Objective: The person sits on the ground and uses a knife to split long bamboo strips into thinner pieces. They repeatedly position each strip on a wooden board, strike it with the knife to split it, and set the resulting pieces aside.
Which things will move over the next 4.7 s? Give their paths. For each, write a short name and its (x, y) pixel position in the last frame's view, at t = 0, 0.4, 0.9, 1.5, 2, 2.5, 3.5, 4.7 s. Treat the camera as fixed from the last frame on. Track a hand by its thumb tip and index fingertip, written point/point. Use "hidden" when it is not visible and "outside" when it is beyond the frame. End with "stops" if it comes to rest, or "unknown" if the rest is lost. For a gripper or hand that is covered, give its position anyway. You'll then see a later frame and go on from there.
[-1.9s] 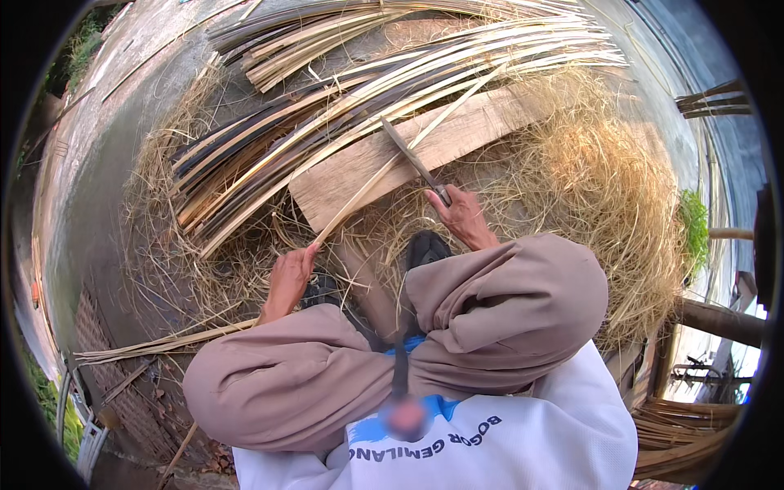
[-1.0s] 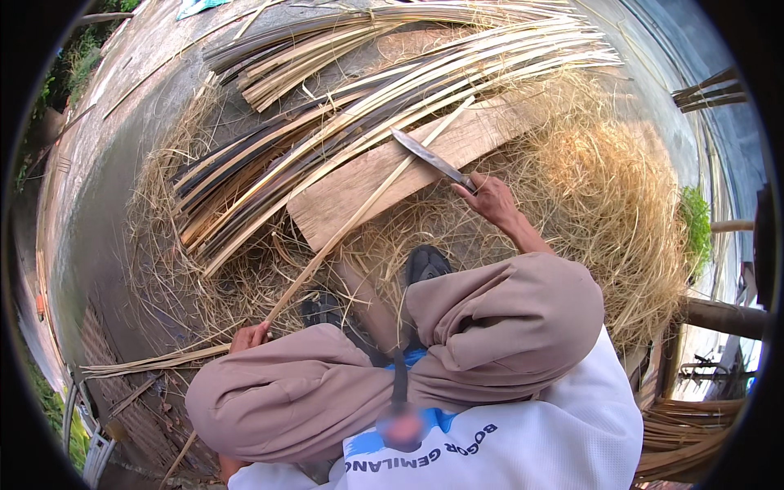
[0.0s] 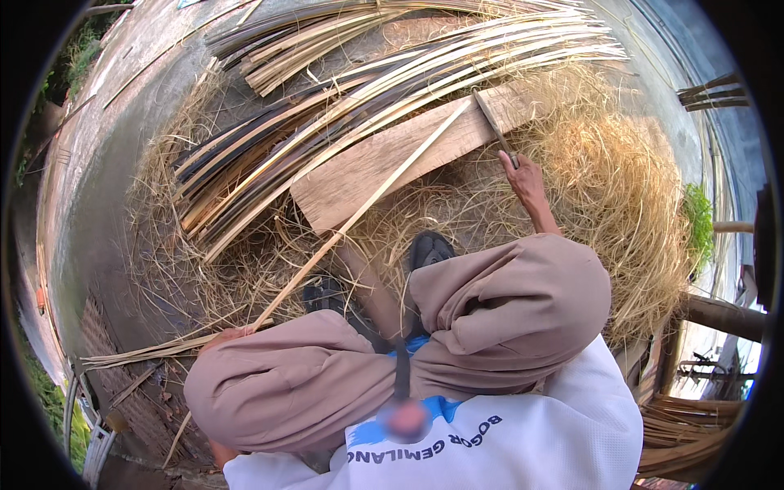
long steel knife: (495, 129) (449, 147) (462, 146) (510, 126) (452, 147) (423, 182) (520, 135) (506, 116)
thin bamboo strip: (365, 208) (391, 188) (398, 176) (409, 171) (401, 175) (397, 182) (421, 178) (388, 165)
left hand: (260, 321)/(262, 343) (308, 278)/(307, 264) (326, 251)/(324, 249) (326, 245)/(325, 243) (332, 259)/(326, 264) (332, 264)/(321, 273) (328, 257)/(326, 250) (315, 249)/(310, 266)
right hand: (494, 161)/(507, 180) (454, 175)/(471, 189) (468, 177)/(485, 192) (507, 149)/(520, 168) (466, 175)/(486, 184) (444, 210)/(465, 208) (511, 157)/(516, 180) (509, 134)/(523, 150)

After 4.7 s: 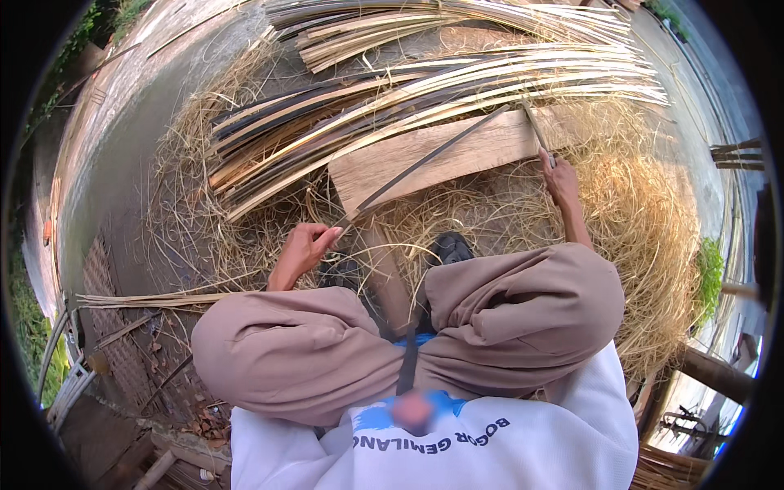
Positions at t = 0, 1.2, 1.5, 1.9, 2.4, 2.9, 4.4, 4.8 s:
long steel knife: (539, 135) (531, 157) (531, 157) (531, 157) (531, 157) (531, 157) (542, 156) (613, 221)
thin bamboo strip: (420, 163) (205, 265) (204, 283) (202, 288) (174, 304) (174, 304) hidden hidden
left hand: (336, 231)/(328, 247) (321, 248)/(339, 256) (313, 258)/(328, 262) (297, 269)/(309, 267) (201, 305)/(204, 301) (200, 161)/(207, 161) (296, 164)/(289, 180) (303, 162)/(294, 169)
right hand: (539, 153)/(550, 170) (386, 236)/(406, 237) (381, 259)/(393, 258) (384, 259)/(385, 257) (390, 252)/(392, 253) (478, 160)/(482, 147) (531, 181)/(533, 184) (620, 241)/(617, 250)

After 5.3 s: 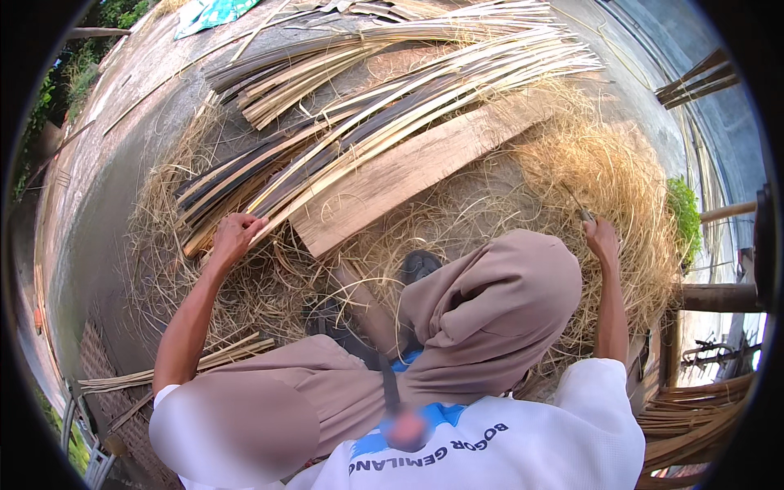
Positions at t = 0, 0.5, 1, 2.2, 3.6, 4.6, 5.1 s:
long steel knife: (579, 207) (475, 155) (433, 187) (413, 184) (382, 219) (518, 137) (446, 168)
thin bamboo strip: (386, 129) (374, 68) (406, 119) (411, 158) (403, 174) (398, 185) (404, 165)
left hand: (267, 221)/(253, 232) (216, 153)/(202, 180) (285, 231)/(284, 246) (289, 296)/(282, 317) (287, 323)/(287, 337) (245, 371)/(248, 387) (283, 310)/(278, 332)
right hand: (584, 220)/(596, 224) (482, 201)/(493, 199) (433, 199)/(423, 211) (426, 226)/(446, 229) (409, 241)/(428, 239) (504, 150)/(509, 171) (449, 205)/(464, 210)

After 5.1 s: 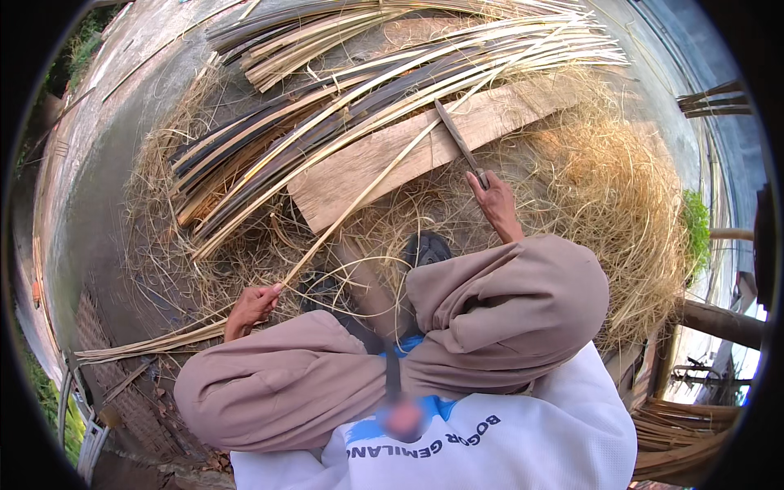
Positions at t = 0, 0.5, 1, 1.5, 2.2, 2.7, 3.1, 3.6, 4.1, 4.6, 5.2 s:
long steel knife: (463, 146) (518, 120) (419, 160) (518, 127) (397, 195) (411, 173) (537, 117) (355, 248) (390, 196) (400, 169) (397, 170)
thin bamboo strip: (419, 138) (417, 146) (415, 140) (432, 134) (426, 135) (430, 131) (440, 124) (437, 129) (443, 119) (437, 119) (434, 119)
left hand: (278, 285)/(273, 307) (261, 302)/(257, 322) (293, 265)/(291, 286) (315, 250)/(313, 270) (304, 251)/(301, 270) (320, 246)/(316, 264) (322, 243)/(321, 256) (334, 108)/(316, 126) (441, 128)/(434, 130) (445, 120)/(440, 122) (446, 119)/(435, 122)
right hand: (463, 185)/(478, 192) (514, 141)/(523, 160) (432, 195)/(452, 203) (512, 144)/(519, 167) (421, 225)/(440, 224) (432, 205)/(450, 212) (527, 136)/(533, 159) (393, 267)/(401, 253) (412, 232)/(412, 245) (402, 222)/(400, 230) (404, 226)/(405, 241)

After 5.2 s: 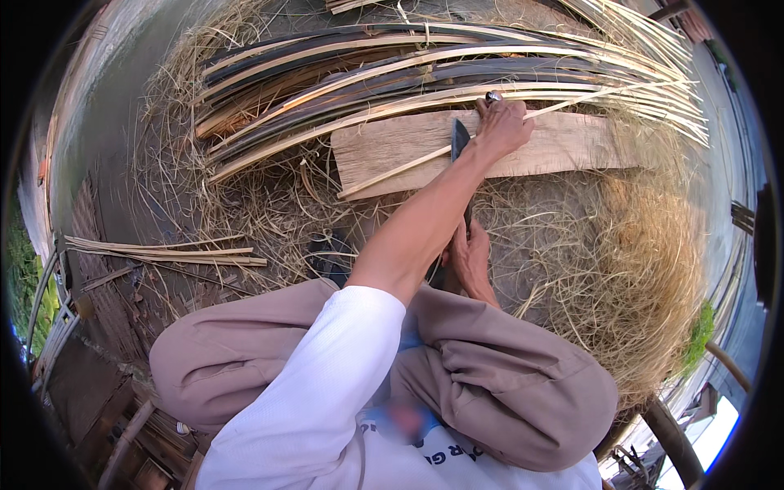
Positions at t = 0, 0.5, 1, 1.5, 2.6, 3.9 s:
long steel knife: (461, 157) (418, 182) (358, 241) (460, 172) (454, 151) (487, 190)
left hand: (532, 124)/(519, 121) (530, 122)/(517, 123) (528, 124)/(516, 124) (526, 128)/(519, 132) (512, 114)/(506, 114) (493, 68)/(472, 78)
right hand: (446, 221)/(440, 234) (427, 243)/(424, 240) (407, 274)/(409, 251) (453, 224)/(447, 231) (457, 204)/(452, 221) (475, 209)/(474, 214)

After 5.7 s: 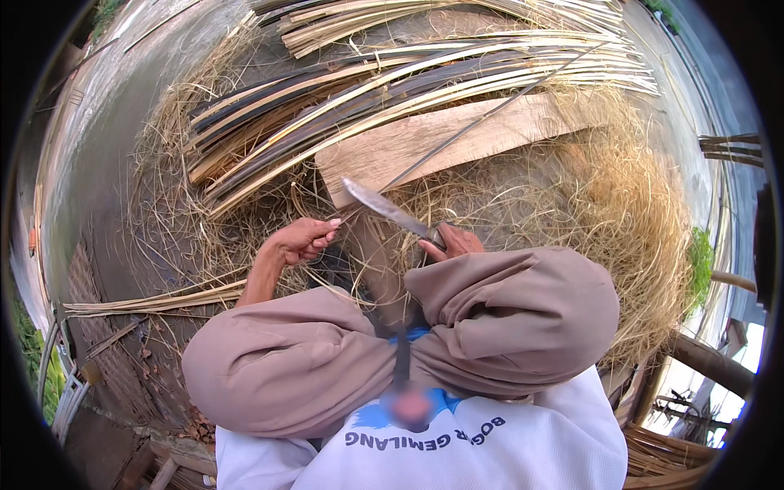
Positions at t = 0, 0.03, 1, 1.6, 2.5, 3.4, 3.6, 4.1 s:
long steel knife: (394, 213) (422, 188) (398, 198) (531, 125) (482, 146) (446, 178) (416, 194) (443, 164)
thin bamboo strip: (472, 125) (473, 130) (456, 127) (433, 142) (453, 131) (461, 136) (458, 128) (436, 142)
left hand: (339, 220)/(330, 237) (338, 222)/(328, 238) (301, 235)/(296, 247) (244, 289)/(242, 295) (281, 263)/(279, 266) (303, 256)/(307, 242) (301, 251)/(305, 236) (263, 289)/(260, 271)
right hand: (437, 227)/(456, 226) (438, 229)/(456, 229) (428, 222)/(446, 223) (525, 153)/(537, 173) (497, 172)/(512, 186) (458, 212)/(478, 213) (446, 219)/(467, 220) (474, 188)/(492, 198)

